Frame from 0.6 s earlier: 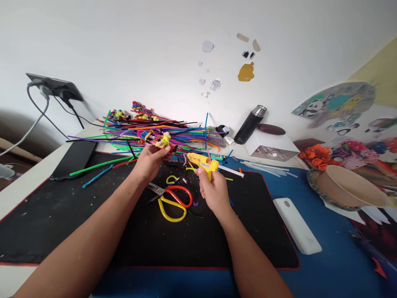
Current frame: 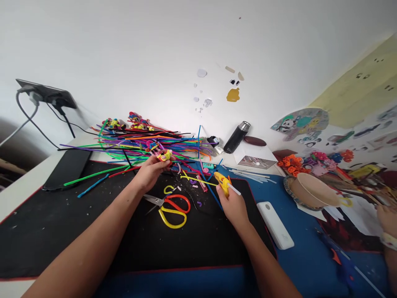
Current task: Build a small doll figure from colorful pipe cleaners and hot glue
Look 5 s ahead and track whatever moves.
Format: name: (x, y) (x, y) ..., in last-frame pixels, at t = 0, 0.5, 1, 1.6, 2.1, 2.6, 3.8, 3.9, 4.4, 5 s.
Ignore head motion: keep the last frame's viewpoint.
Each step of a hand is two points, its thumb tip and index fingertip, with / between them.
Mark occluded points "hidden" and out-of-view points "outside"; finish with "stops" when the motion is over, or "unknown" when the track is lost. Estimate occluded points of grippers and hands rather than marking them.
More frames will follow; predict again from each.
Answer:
pipe cleaner doll: (163, 154) (165, 155) (166, 154) (165, 154) (164, 154) (170, 158) (179, 166) stops
yellow hot glue gun: (223, 182) (208, 189) (199, 189) (186, 189) stops
short curved yellow-black pipe cleaner: (169, 189) (169, 189) (169, 189) (166, 189) (164, 188) (164, 189) (178, 180) (178, 180) (181, 178) (182, 178)
left hand: (171, 162)/(170, 157) (171, 162)/(171, 159) (170, 160)/(171, 158) (169, 160)/(171, 157) (169, 160)/(170, 157) (173, 164)/(175, 162) (180, 175)/(182, 172) (180, 174)/(183, 172) (182, 173)/(185, 172) (181, 171)/(184, 170)
right hand: (218, 186)/(219, 192) (215, 198)/(215, 188) (186, 187)/(184, 188) (163, 194)/(168, 190) (167, 192)/(166, 194) (169, 195)/(170, 196) (186, 183)/(184, 186) (186, 181)/(185, 184) (189, 180)/(188, 184) (190, 182)/(190, 184)

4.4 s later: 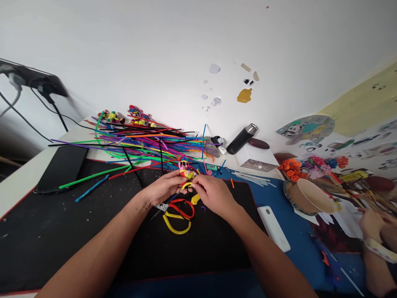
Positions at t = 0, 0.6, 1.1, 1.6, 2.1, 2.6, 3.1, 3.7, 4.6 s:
pipe cleaner doll: (187, 171) (186, 170) (186, 170) (185, 170) (185, 170) (186, 171) (186, 171) (183, 166) (182, 164)
short curved yellow-black pipe cleaner: (187, 185) (188, 184) (188, 184) (185, 183) (184, 182) (184, 184) (184, 185) (184, 179) (186, 175)
left hand: (189, 179)/(191, 177) (188, 177)/(191, 175) (188, 178)/(191, 175) (188, 178)/(192, 175) (188, 178)/(191, 175) (189, 178)/(192, 176) (190, 179)/(193, 176) (187, 172)/(191, 170) (188, 169)/(193, 164)
right hand: (195, 185)/(193, 189) (196, 187)/(195, 189) (195, 187)/(195, 189) (192, 185)/(192, 187) (191, 185)/(189, 187) (191, 184)/(188, 185) (190, 185)/(189, 187) (193, 180)/(193, 183) (179, 180)/(184, 177)

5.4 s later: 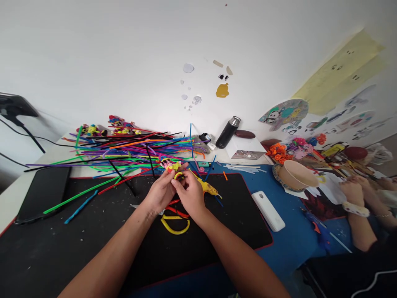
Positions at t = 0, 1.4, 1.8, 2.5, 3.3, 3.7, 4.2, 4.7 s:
pipe cleaner doll: (171, 166) (174, 167) (174, 167) (171, 165) (174, 167) (179, 170) stops
left hand: (177, 169)/(183, 165) (177, 171)/(183, 170) (178, 171)/(185, 169) (178, 171)/(181, 165) (181, 174)/(187, 168) (174, 176)/(176, 174) stops
right hand: (173, 180)/(177, 177) (178, 185)/(178, 178) (178, 185)/(175, 178) (179, 183)/(181, 175) (178, 180)/(178, 177) (182, 181)/(180, 180) (184, 180)/(182, 174) (185, 177)/(184, 176)

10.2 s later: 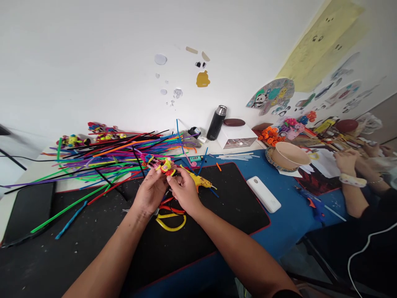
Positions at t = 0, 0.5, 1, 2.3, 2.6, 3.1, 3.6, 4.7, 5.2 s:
pipe cleaner doll: (163, 166) (162, 165) (153, 162) (139, 160) (136, 159) (141, 161) (146, 161) (154, 163) (153, 163)
short curved yellow-black pipe cleaner: (172, 172) (171, 173) (163, 170) (150, 166) (147, 166) (151, 168) (156, 169) (165, 172) (163, 171)
left hand: (162, 169)/(167, 165) (161, 168)/(166, 163) (152, 165)/(156, 163) (136, 162)/(138, 159) (134, 162)/(138, 158) (139, 163)/(143, 165) (144, 164)/(148, 162) (155, 167)/(157, 164) (152, 166)/(156, 163)
right hand: (166, 176)/(169, 172) (163, 180)/(166, 176) (173, 173)/(175, 172) (203, 166)/(204, 172) (209, 167)/(211, 174) (166, 179)/(172, 193) (166, 177)/(170, 181) (162, 177)/(163, 183) (165, 175)/(169, 168)

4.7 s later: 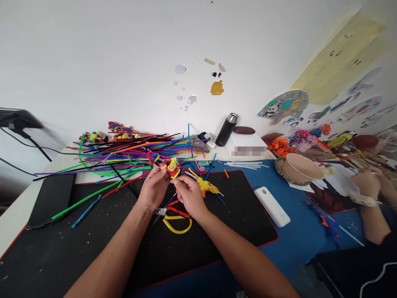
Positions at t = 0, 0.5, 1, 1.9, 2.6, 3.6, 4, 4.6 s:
right hand: (174, 178)/(172, 185) (177, 177)/(180, 170) (175, 178)/(178, 170) (174, 177)/(176, 172) (178, 177)/(179, 172) (176, 179)/(176, 176) (180, 177)/(181, 171) (174, 179)/(177, 170)

